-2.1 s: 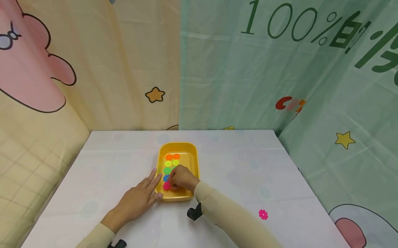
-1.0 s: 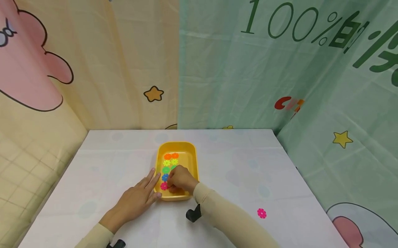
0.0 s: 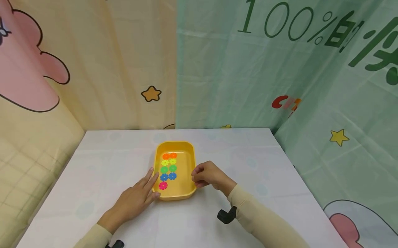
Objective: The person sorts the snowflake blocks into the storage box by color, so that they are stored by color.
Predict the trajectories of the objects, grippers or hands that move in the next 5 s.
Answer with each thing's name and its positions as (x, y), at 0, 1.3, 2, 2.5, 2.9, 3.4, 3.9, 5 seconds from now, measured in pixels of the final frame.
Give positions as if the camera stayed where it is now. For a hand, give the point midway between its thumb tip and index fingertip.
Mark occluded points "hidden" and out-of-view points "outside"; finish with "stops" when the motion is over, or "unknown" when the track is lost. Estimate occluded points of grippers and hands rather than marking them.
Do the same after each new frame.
pink snowflake block: (260, 212) (260, 212) (260, 212) (259, 211) (259, 211) (259, 212) (260, 212) (248, 187)
right hand: (190, 179) (250, 191) (261, 203) (257, 209) (257, 213) (258, 215) (259, 216) (248, 184)

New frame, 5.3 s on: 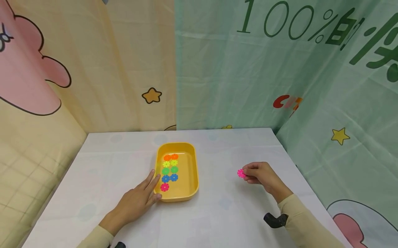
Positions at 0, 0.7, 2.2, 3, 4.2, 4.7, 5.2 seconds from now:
pink snowflake block: (242, 174) (226, 157) (174, 178) (173, 186) stops
right hand: (242, 170) (226, 154) (175, 175) (173, 183) (187, 166) (210, 160) (218, 165)

